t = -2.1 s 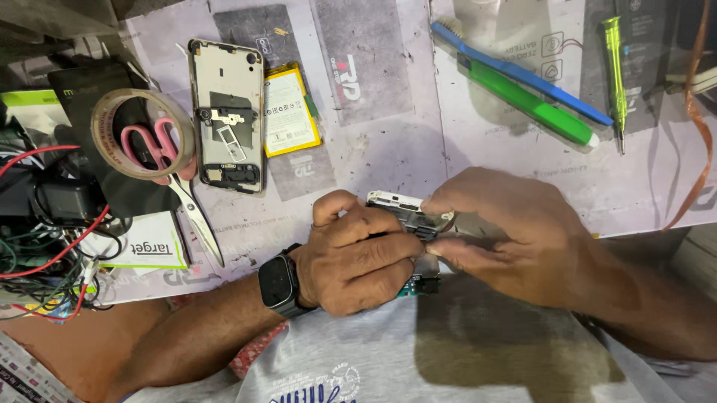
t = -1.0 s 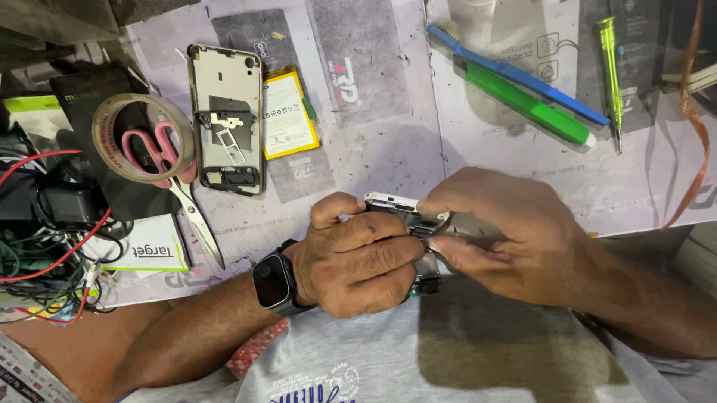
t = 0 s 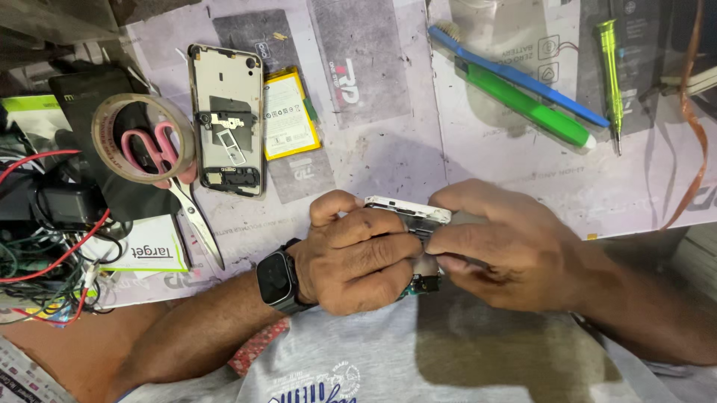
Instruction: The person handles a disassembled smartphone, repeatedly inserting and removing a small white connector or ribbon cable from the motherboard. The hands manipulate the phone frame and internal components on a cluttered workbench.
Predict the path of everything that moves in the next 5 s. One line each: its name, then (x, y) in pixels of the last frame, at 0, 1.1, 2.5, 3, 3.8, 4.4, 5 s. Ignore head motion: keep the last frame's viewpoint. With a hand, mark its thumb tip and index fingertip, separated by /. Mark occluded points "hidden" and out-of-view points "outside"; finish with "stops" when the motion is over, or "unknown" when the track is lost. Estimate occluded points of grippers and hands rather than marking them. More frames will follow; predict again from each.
white smartphone screen frame: (408, 217) (434, 325) (409, 214) stops
green phone motherboard: (422, 275) (438, 379) (421, 275) stops
left hand: (409, 261)/(402, 271) (429, 377)/(430, 366) (410, 259)/(396, 271) (406, 265)/(397, 271) (400, 264)/(391, 275) (397, 261)/(385, 274) (399, 268)/(386, 284)
right hand: (441, 258)/(435, 242) (458, 374)/(453, 353) (438, 252)/(431, 239) (437, 254)/(433, 238) (436, 250)/(435, 238) (437, 254)/(431, 239) (431, 249)/(430, 236)

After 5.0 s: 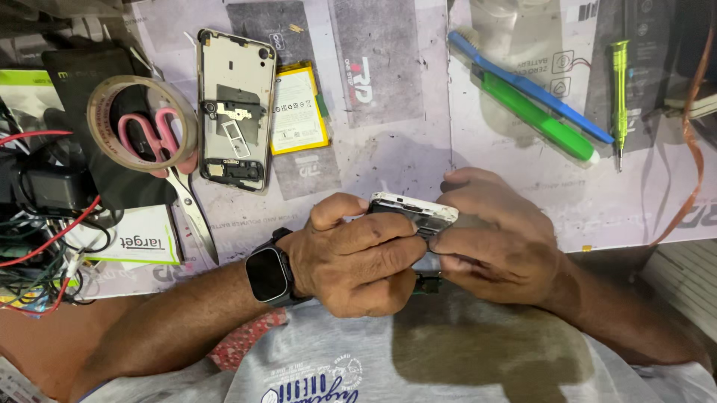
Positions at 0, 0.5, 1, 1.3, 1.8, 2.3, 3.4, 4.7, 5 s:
left hand: (402, 267)/(388, 282) (401, 266)/(388, 277) (400, 265)/(387, 277) (402, 266)/(390, 278) (400, 258)/(396, 266) (400, 256)/(396, 267) (403, 251)/(393, 266) (413, 253)/(412, 250) (409, 255)/(411, 252)

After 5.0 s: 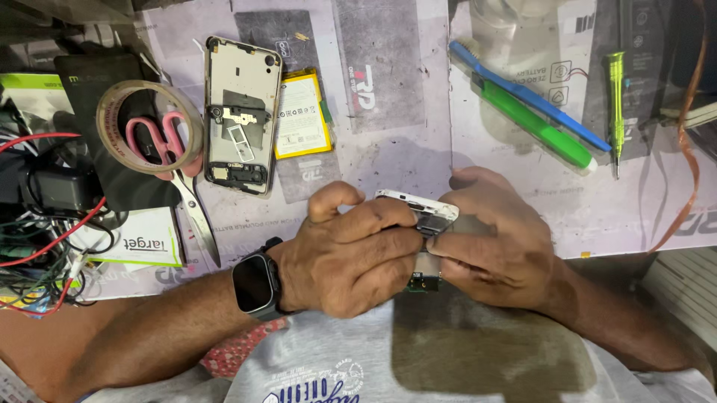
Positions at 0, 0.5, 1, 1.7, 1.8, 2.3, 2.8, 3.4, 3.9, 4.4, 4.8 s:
left hand: (409, 260)/(411, 256) (401, 265)/(397, 265) (400, 261)/(402, 265) (409, 266)/(415, 257) (414, 267)/(426, 255) (403, 264)/(404, 264) (398, 271)/(398, 276) (396, 260)/(389, 277) stops

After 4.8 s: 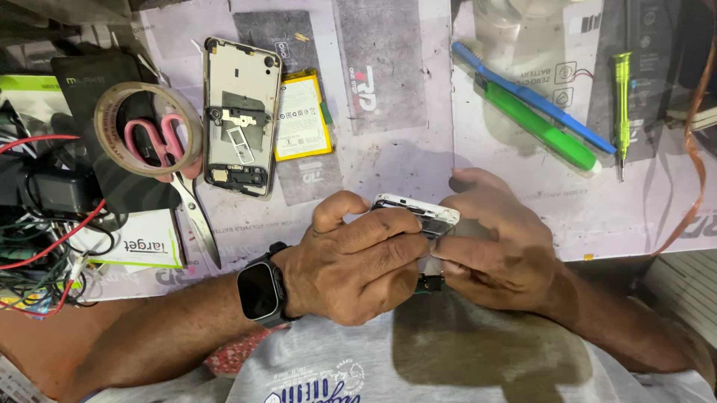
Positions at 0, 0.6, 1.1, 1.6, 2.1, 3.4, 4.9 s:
right hand: (438, 261)/(439, 245) (438, 249)/(444, 240) (440, 251)/(442, 238) (441, 241)/(442, 234) (441, 250)/(443, 240) (436, 252)/(440, 239) (435, 254)/(439, 243)

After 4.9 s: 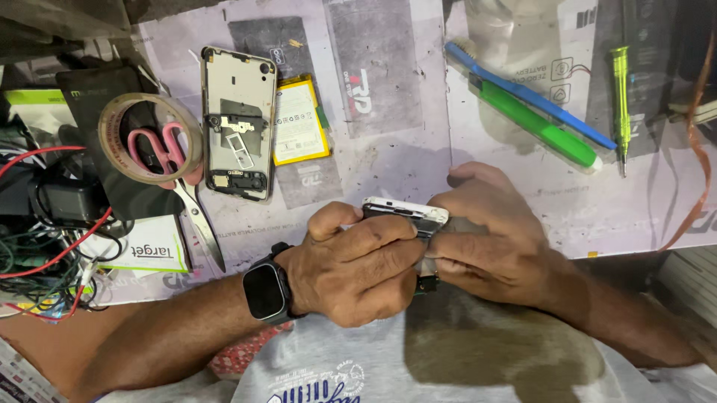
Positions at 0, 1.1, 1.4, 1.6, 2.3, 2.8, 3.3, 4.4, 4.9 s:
white smartphone screen frame: (407, 216) (412, 219) (414, 219) (414, 220) (418, 226) (434, 231) (435, 231) (413, 269) (418, 275)
green phone motherboard: (425, 276) (427, 280) (426, 281) (427, 281) (427, 281) (419, 281) (415, 278) (410, 307) (412, 315)
left hand: (400, 261)/(398, 277) (400, 270)/(398, 280) (403, 269)/(399, 280) (400, 270)/(398, 280) (397, 270)/(394, 279) (378, 282)/(375, 271) (370, 263)/(387, 253) (422, 285)/(433, 262) (424, 290)/(440, 268)
right hand: (432, 254)/(434, 243) (436, 257)/(437, 245) (435, 262)/(435, 244) (434, 263)/(434, 247) (441, 271)/(441, 256) (453, 269)/(460, 257) (451, 272)/(459, 265) (441, 284)/(461, 301) (446, 278)/(469, 317)

